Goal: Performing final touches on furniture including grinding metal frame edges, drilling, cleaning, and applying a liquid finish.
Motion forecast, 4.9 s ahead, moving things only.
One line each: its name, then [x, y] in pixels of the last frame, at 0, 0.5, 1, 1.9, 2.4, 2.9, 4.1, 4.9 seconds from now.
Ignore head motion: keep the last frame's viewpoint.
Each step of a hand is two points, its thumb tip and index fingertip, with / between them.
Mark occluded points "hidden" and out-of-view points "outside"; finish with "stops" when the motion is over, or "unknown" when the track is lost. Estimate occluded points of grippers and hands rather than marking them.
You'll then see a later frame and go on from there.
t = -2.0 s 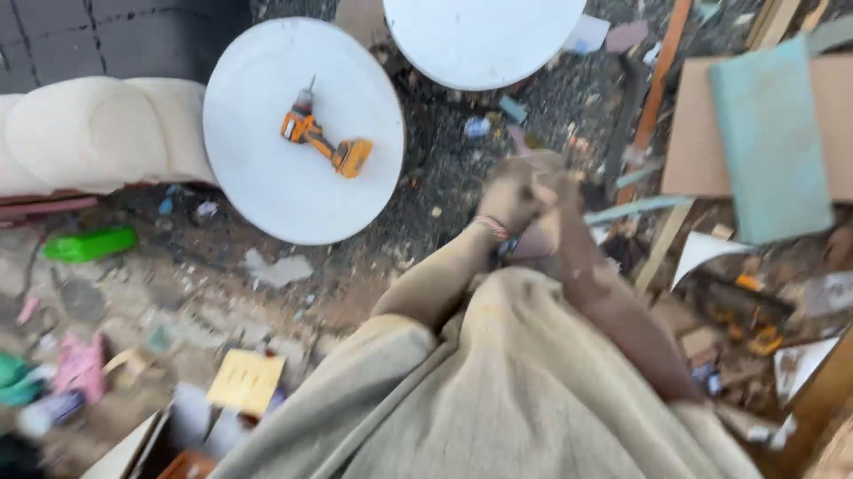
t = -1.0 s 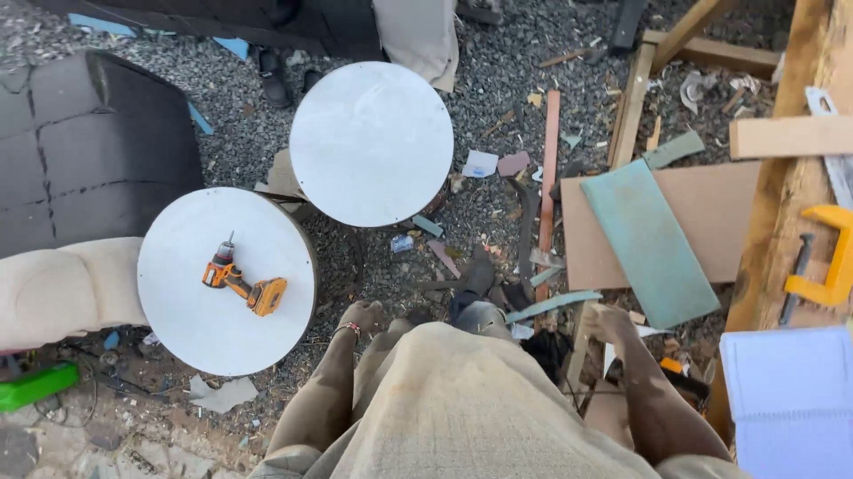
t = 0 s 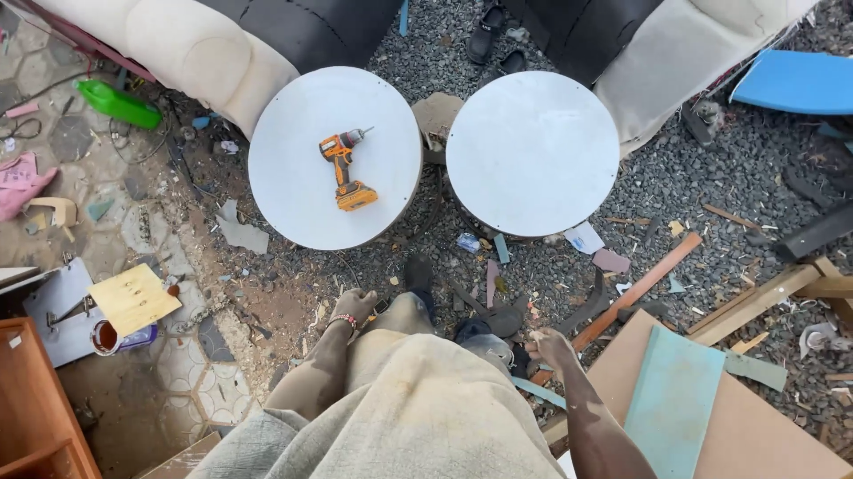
left hand: [382, 290]/[375, 302] [371, 267]/[377, 253] [331, 237]/[326, 241] [368, 179]/[380, 174] [405, 179]/[413, 178] [452, 201]/[444, 224] [416, 203]/[412, 191] [475, 197]/[463, 214]
right hand: [532, 331]/[532, 332] [513, 302]/[517, 305] [393, 60]/[431, 25] [404, 177]/[412, 184] [458, 193]/[463, 200] [521, 196]/[521, 202] outside [537, 213]/[550, 236]

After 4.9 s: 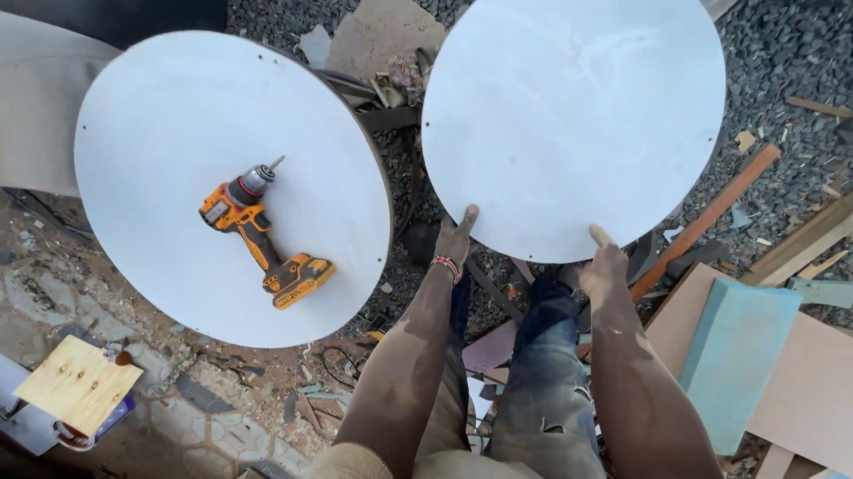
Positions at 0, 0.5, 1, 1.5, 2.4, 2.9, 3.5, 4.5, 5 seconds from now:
off-white wiping cloth: hidden hidden hidden outside [480, 148] [575, 106] [560, 281] [504, 127] [471, 221]
smaller round white table: [573, 113] [551, 165] [536, 176] [534, 137] stops
left hand: [480, 201]/[460, 212] [471, 247]/[449, 257] [445, 265]/[410, 263] [438, 269]/[421, 257] [446, 232]/[427, 223] [402, 213]/[419, 222] [405, 209]/[416, 221] [424, 226]/[427, 214] [413, 192]/[423, 194]
right hand: [585, 216]/[600, 232] [582, 266]/[589, 275] [559, 286]/[553, 315] [692, 25]/outside [454, 150]/[443, 110] [575, 50]/[606, 7] [613, 280]/[639, 282] [496, 85]/[540, 43] [477, 297]/[453, 271]

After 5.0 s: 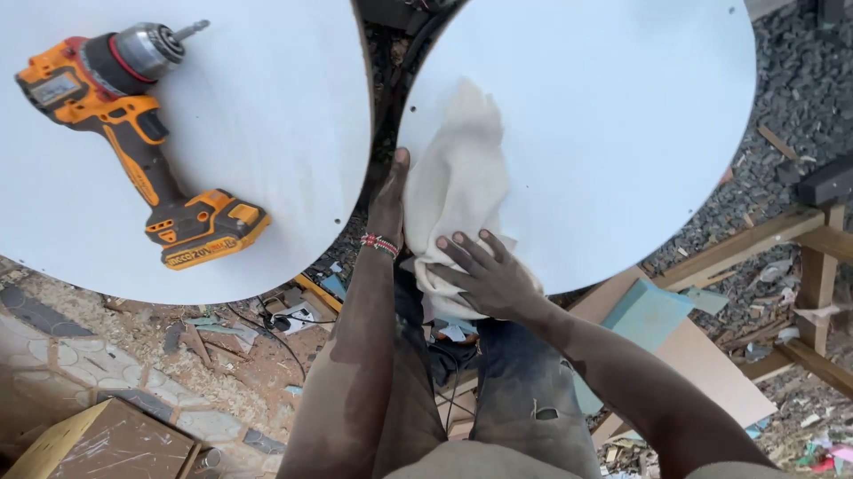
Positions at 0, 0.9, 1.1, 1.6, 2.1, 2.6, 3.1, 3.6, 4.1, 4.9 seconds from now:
orange cordless drill: [140, 153] [140, 153] [140, 153] [140, 153] [140, 153] [140, 153] [140, 153] [140, 153] [140, 153] [248, 167]
off-white wiping cloth: [460, 206] [595, 218] [663, 122] [455, 97] [454, 166] [606, 231] [594, 239] [466, 50] [450, 263] [446, 415]
left hand: [402, 156]/[405, 153] [387, 172]/[389, 168] [393, 169]/[396, 170] [372, 155]/[386, 156] [357, 155]/[380, 151] [371, 159]/[388, 160] [398, 218]/[383, 215] [412, 171]/[404, 179] [387, 286]/[397, 272] [294, 159]/[263, 134]
right hand: [447, 297]/[427, 262] [596, 256]/[638, 253] [659, 151]/[716, 139] [410, 164]/[416, 112] [470, 234]/[475, 189] [570, 307]/[588, 299] [634, 215]/[647, 195] [460, 92]/[495, 41] [491, 313]/[483, 296] [457, 440]/[447, 422]

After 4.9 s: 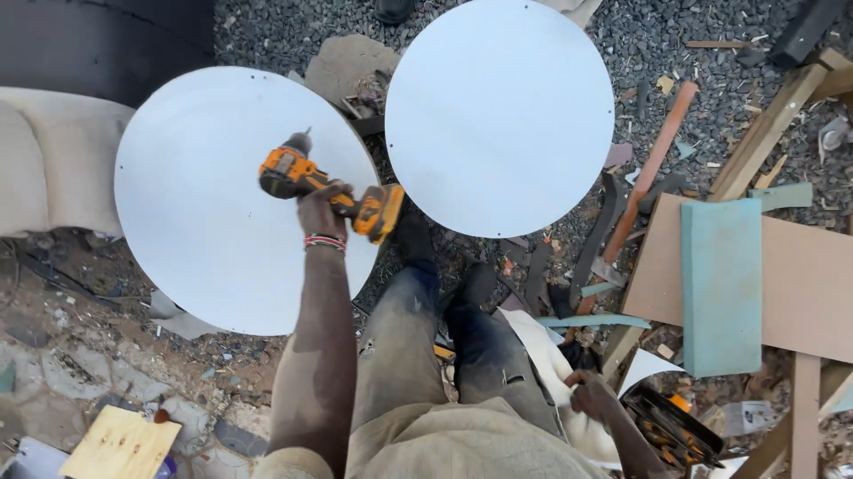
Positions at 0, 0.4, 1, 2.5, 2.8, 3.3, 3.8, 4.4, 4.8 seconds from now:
orange cordless drill: [324, 190] [459, 121] [495, 146] [414, 159] stops
off-white wiping cloth: [560, 379] [504, 370] [497, 354] [289, 102] [204, 123] [197, 268] [382, 308] [226, 246] [212, 243]
left hand: [345, 186]/[327, 183] [478, 138]/[478, 120] [484, 172]/[482, 130] [173, 255]/[195, 263] [164, 256]/[193, 263] [108, 272]/[169, 261] [198, 254]/[204, 251] [226, 265]/[228, 242] [209, 252]/[206, 248]
right hand: [581, 397]/[564, 386] [525, 406]/[519, 407] [516, 399]/[508, 393] [254, 63]/[288, 39] [157, 116]/[163, 79] [155, 301]/[135, 282] [355, 358]/[347, 365] [213, 260]/[220, 218] [192, 270]/[183, 237]

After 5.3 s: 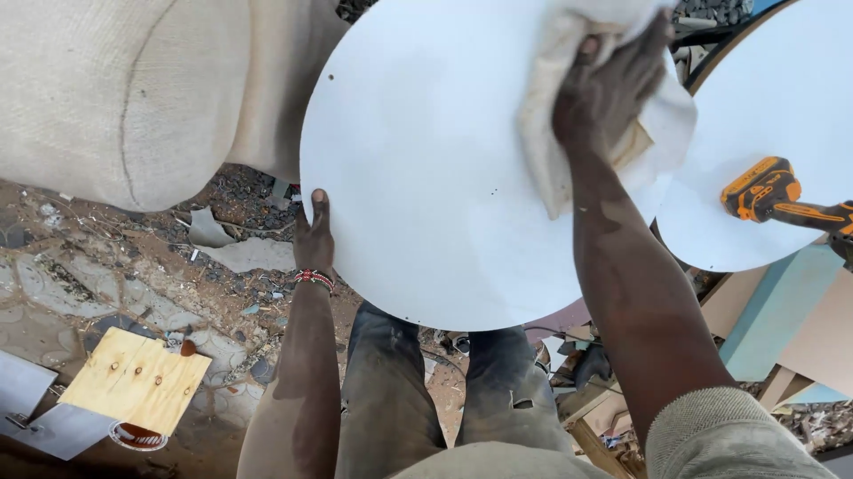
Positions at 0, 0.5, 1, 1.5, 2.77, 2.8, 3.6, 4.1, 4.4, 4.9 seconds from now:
off-white wiping cloth: [600, 106] [572, 255] [426, 264] [594, 220] [571, 59] [582, 68] [500, 272] [648, 344] [623, 334] [623, 334]
larger round white table: [486, 146] [486, 146] [486, 146] [486, 146] [486, 146] [486, 146] [486, 146] [477, 173] [489, 195] [490, 224]
left hand: [321, 195]/[304, 205] [329, 213]/[320, 192] [313, 185]/[303, 189] [301, 195]/[297, 171] [309, 219]/[323, 209] [308, 217]/[322, 208] [322, 257]/[308, 257] [429, 297]/[426, 287] [416, 331]/[425, 311] [425, 322]/[399, 318]
right hand: [592, 43]/[656, 24] [580, 218]/[613, 237] [414, 302]/[394, 264] [578, 230]/[618, 236] [553, 15]/[565, 14] [576, 19]/[584, 20] [560, 325]/[567, 315] [633, 358]/[649, 352] [553, 280]/[543, 267] [535, 318]/[537, 304]

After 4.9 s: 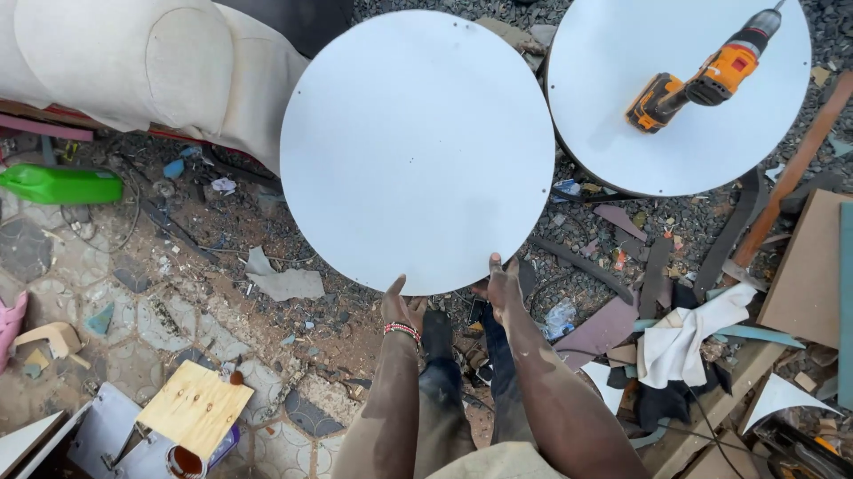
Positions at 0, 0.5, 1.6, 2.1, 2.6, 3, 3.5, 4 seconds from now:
larger round white table: [417, 153] [426, 237] [416, 260] stops
left hand: [401, 273]/[394, 295] [392, 333]/[365, 349] [503, 391]/[494, 393] [424, 432]/[441, 431] [351, 456]/[348, 447] [305, 363]/[310, 346] [141, 368]/[143, 356] [122, 303]/[118, 292]
right hand: [499, 255]/[513, 258] [476, 346]/[489, 347] outside outside [678, 477]/[665, 459] [539, 382]/[530, 379] [331, 273]/[343, 272] [276, 144]/[287, 147]

